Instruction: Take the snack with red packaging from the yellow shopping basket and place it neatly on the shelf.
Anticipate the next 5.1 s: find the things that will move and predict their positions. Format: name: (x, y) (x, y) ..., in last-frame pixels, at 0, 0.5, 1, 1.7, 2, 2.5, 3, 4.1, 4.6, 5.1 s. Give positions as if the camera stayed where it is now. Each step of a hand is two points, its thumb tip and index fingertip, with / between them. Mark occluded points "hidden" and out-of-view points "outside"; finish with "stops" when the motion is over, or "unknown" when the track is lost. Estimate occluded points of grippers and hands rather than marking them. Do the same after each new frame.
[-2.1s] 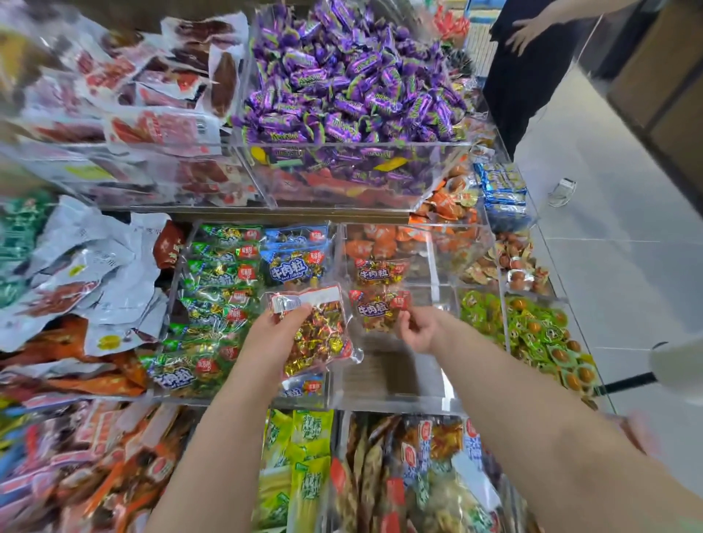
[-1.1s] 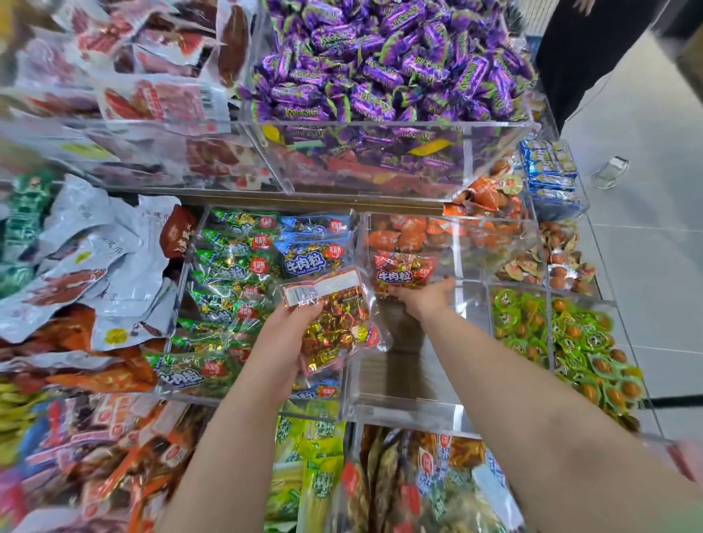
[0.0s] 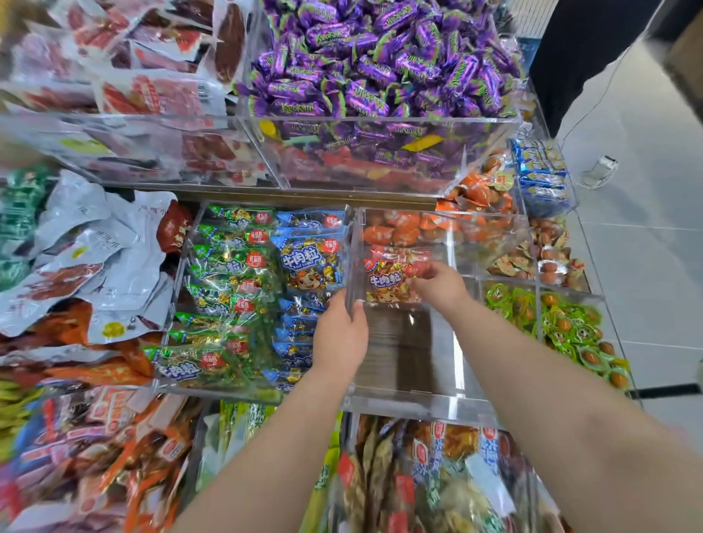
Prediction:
left hand: (356, 297)/(357, 290) (356, 298)/(358, 289) (355, 303)/(359, 308) outside outside outside outside outside outside outside
right hand: (406, 281)/(415, 277) (378, 290)/(407, 273) (407, 317)/(418, 317) outside outside outside outside outside outside outside

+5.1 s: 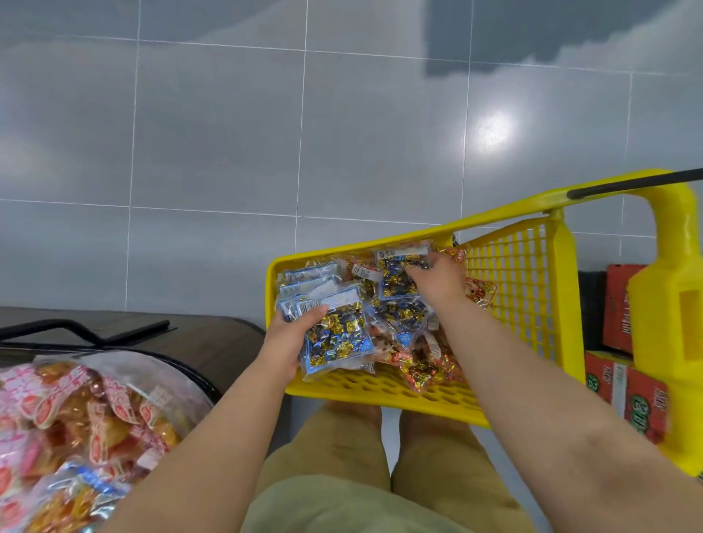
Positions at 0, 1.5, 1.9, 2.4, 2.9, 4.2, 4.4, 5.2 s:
blue snack packet: (335, 333) outside outside outside outside outside outside outside
blue snack packet: (401, 273) (340, 532) outside outside outside outside outside outside
left hand: (329, 310)/(312, 298) outside outside outside outside outside outside outside
right hand: (405, 263)/(426, 259) outside/(340, 501) outside outside outside outside outside outside

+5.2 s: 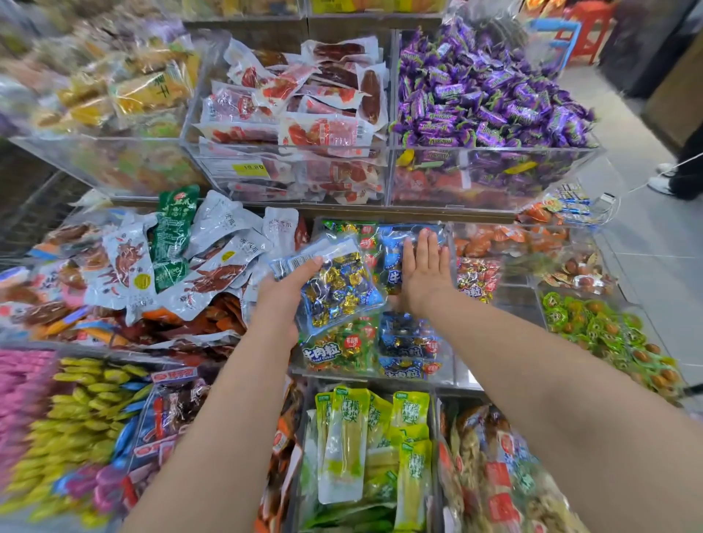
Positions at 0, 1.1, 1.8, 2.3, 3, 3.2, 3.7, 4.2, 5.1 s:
blue snack packet: hidden (341, 269) (348, 288) (405, 278) (400, 295) (398, 296) (398, 296) (398, 296) hidden
blue snack packet: (336, 288) (408, 288) (401, 275) hidden hidden hidden hidden hidden hidden
left hand: (325, 255)/(289, 262) (331, 240)/(294, 250) (321, 263)/(327, 272) (371, 266)/(377, 280) (388, 332)/(359, 267) (385, 331)/(361, 267) (388, 330)/(359, 269) (449, 448)/(457, 444) outside
right hand: (391, 292)/(415, 235) (426, 287)/(428, 265) (416, 292)/(410, 246) (421, 286)/(426, 285) (393, 328)/(394, 265) (405, 301)/(388, 259) (396, 309)/(394, 261) (502, 472)/(494, 464) outside

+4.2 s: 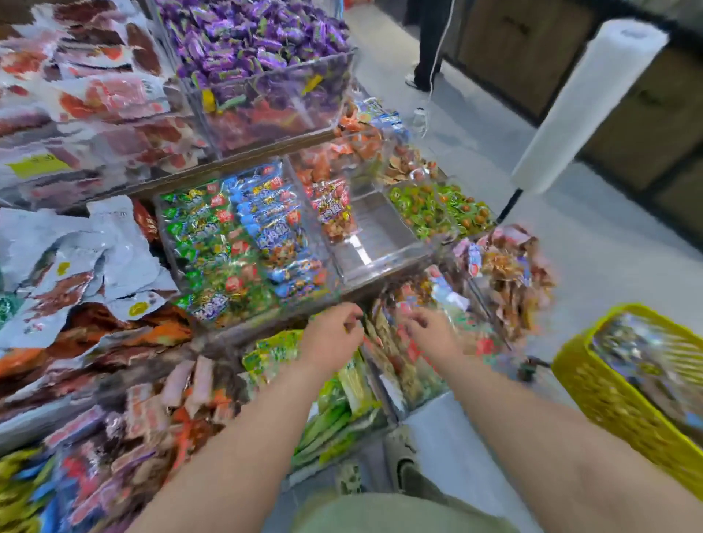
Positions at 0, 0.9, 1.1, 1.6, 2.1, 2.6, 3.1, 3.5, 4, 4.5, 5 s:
yellow shopping basket cart: (643, 385) (643, 385) (643, 385) (643, 385) (643, 385) outside outside stops
blue snack packet: hidden (692, 404) (692, 404) (692, 404) (692, 404) (680, 395) (660, 358) (617, 347) (614, 337) (601, 321) hidden
blue snack packet: (626, 343) (626, 343) (626, 343) (626, 343) (626, 343) (626, 343) (626, 343) (624, 346) (647, 355) (614, 347) (597, 340)
blue snack packet: hidden hidden hidden hidden hidden hidden hidden hidden (657, 327) (645, 333) (674, 327)
left hand: (353, 320)/(358, 315) (540, 482)/(545, 491) (585, 475)/(595, 486) (629, 392)/(623, 398) (630, 353)/(624, 356) (583, 358)/(569, 347) (637, 332)/(638, 336) (608, 334)/(607, 332) (606, 323)/(605, 324) (616, 334)/(604, 329) (609, 323)/(579, 323)
right hand: (401, 321)/(395, 320) outside outside outside outside (693, 405)/(680, 412) (659, 365)/(655, 362) (637, 342)/(637, 350) (664, 354)/(649, 355) (659, 346)/(663, 355) (669, 333)/(666, 334)

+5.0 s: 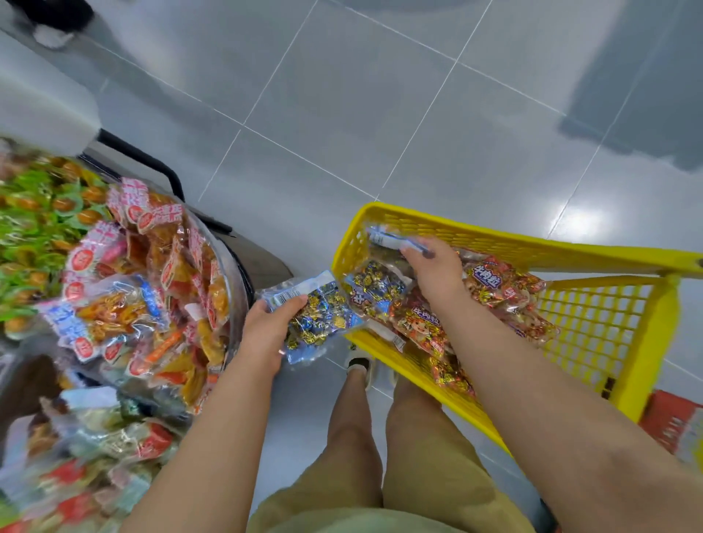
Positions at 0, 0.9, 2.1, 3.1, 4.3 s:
blue snack packet: (314, 316) (214, 431) outside outside outside
blue snack packet: (398, 242) (254, 359) outside outside outside
left hand: (310, 295)/(294, 298) (196, 398)/(179, 392) outside outside outside
right hand: (402, 246)/(406, 240) (266, 369)/(316, 280) outside outside outside

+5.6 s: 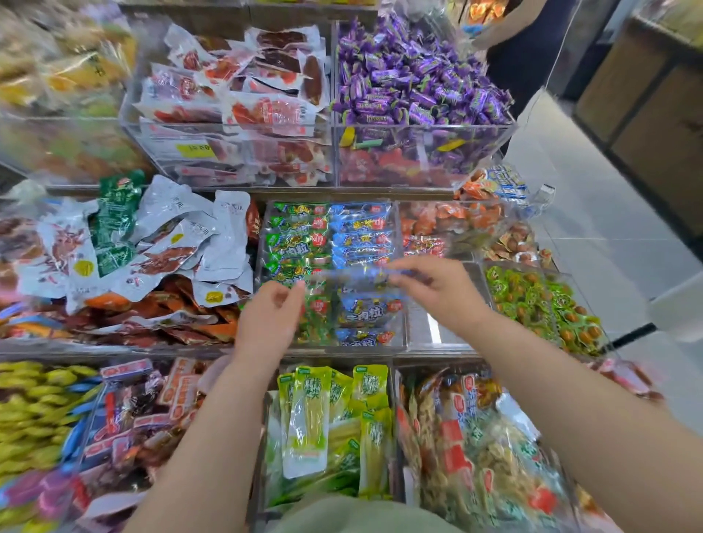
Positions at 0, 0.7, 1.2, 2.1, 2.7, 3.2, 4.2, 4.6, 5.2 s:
blue snack packet: (354, 277) (370, 297) (361, 291) (355, 286) (355, 286) hidden hidden hidden hidden
left hand: (300, 278)/(297, 297) (307, 306)/(315, 278) (355, 308)/(336, 294) (347, 296)/(321, 254) (418, 399)/(420, 390) outside outside outside outside
right hand: (393, 276)/(383, 265) (397, 284)/(398, 287) (386, 317)/(377, 291) (343, 327)/(350, 264) (490, 419)/(481, 410) outside outside outside outside

